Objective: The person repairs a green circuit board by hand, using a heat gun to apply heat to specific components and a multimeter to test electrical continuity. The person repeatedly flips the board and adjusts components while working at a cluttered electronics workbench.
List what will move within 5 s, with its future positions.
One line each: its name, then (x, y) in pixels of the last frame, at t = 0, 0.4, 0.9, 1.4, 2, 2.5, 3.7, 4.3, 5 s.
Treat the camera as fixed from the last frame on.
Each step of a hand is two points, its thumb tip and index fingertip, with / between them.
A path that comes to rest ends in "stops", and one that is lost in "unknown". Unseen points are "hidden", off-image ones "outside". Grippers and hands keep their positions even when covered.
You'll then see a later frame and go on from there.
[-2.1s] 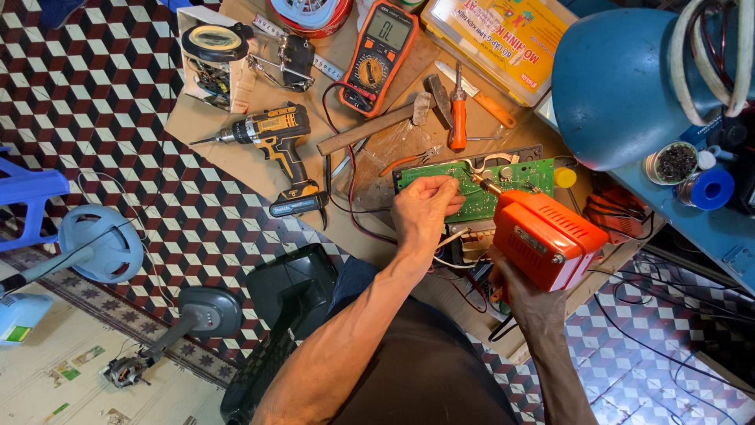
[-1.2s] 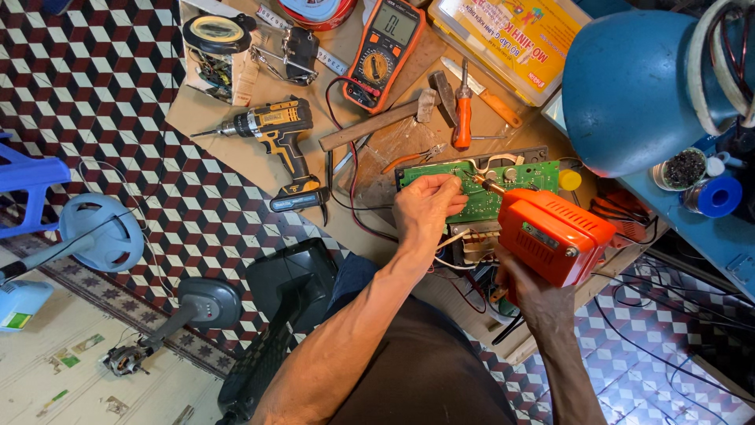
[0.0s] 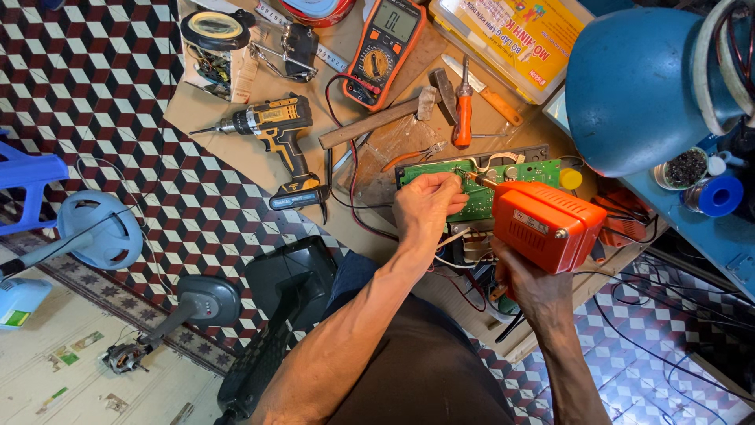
orange soldering gun: (545, 226) (545, 224) (546, 224) (545, 223) (543, 224) (543, 224) (542, 224) (577, 259) (578, 372)
right hand: (498, 248)/(502, 260) (498, 248)/(505, 255) (496, 246)/(501, 261) (499, 248)/(503, 259) (495, 246)/(499, 260) (492, 245)/(499, 261) (493, 246)/(499, 259) (516, 263)/(520, 253) (555, 351)/(577, 344)

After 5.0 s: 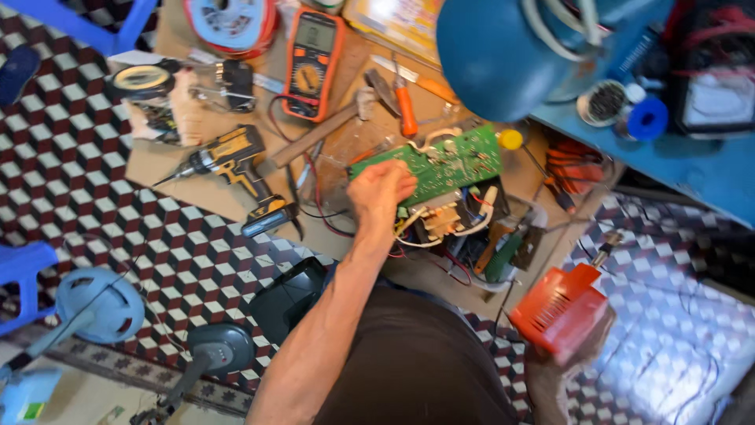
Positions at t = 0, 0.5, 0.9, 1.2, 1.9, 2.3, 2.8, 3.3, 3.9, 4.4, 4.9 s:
orange soldering gun: (562, 311) (528, 285) (512, 269) stops
green and tan circuit board: (429, 170) (429, 170) (429, 170) (429, 170) (439, 168) (433, 174) (427, 168) (428, 168) (439, 164) (446, 160) (444, 159)
white ribbon cable: (434, 137) (434, 137) (434, 137) (434, 137) (434, 137) (443, 138) (436, 134) (442, 124) (442, 124) (442, 124) (451, 120)
left hand: (399, 163)/(399, 163) (396, 155)/(393, 155) (407, 156)/(404, 154) (404, 155)/(401, 154) (405, 155)/(404, 139) (404, 147)/(402, 150) (386, 149)/(390, 147) (398, 152)/(387, 145) (387, 174)/(380, 168) (427, 167)/(426, 152) (433, 139)/(428, 134)
right hand: (538, 298)/(559, 285) (511, 301)/(547, 304) (498, 290)/(528, 290) (491, 290)/(525, 291) (426, 301)/(445, 295) (424, 256)/(439, 248) (387, 185)/(402, 155) (435, 208)/(466, 188) (414, 258)/(423, 249) (420, 286)/(419, 289) (414, 288)/(416, 287)

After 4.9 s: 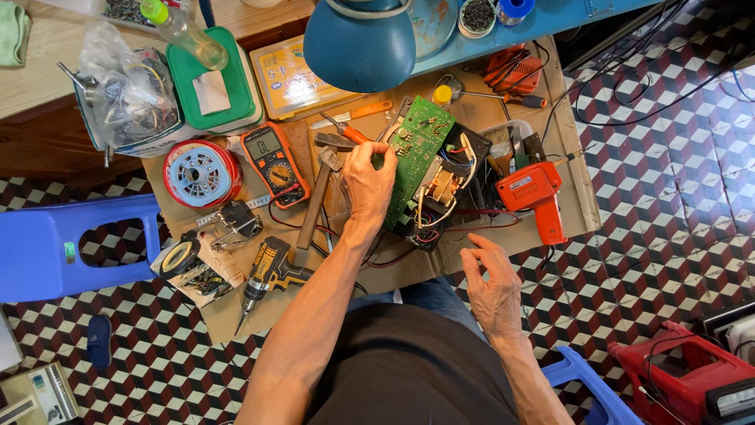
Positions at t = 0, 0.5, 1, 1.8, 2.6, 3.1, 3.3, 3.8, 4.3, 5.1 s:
green and tan circuit board: (412, 159) (412, 159) (412, 159) (412, 159) (415, 139) (394, 149) (400, 150) (415, 178) (384, 186) (400, 172)
white ribbon cable: (390, 130) (391, 126) (369, 146) (360, 122) (384, 117) stops
left hand: (389, 152)/(383, 152) (386, 152)/(384, 146) (364, 141)/(364, 132) (368, 133)/(350, 116) (376, 185)/(366, 186) (348, 198)/(347, 192) (342, 202)/(344, 196) (354, 203)/(347, 188) (348, 219)/(359, 200) (361, 204)/(367, 194)
right hand: (465, 255)/(468, 254) (463, 254)/(465, 250) (467, 257)/(468, 250) (460, 267)/(461, 262) (496, 170)/(493, 165) (454, 91)/(448, 86) (473, 80)/(441, 100) (448, 195)/(446, 170) (454, 175)/(442, 166) (464, 135)/(453, 124)

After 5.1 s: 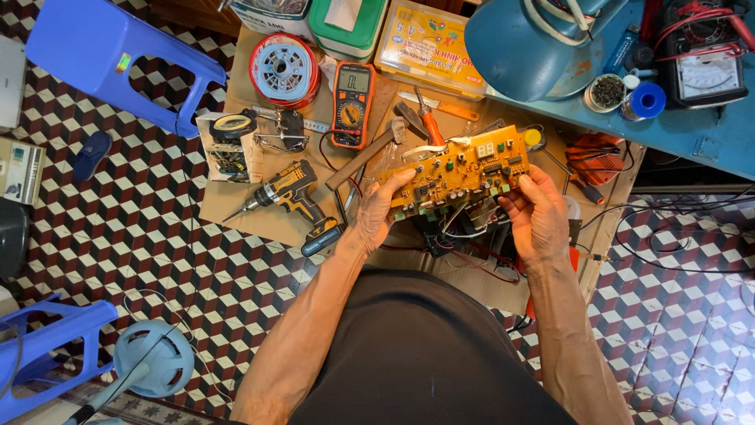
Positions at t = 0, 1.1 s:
left hand: (407, 174)/(414, 171) (397, 158)/(426, 160)

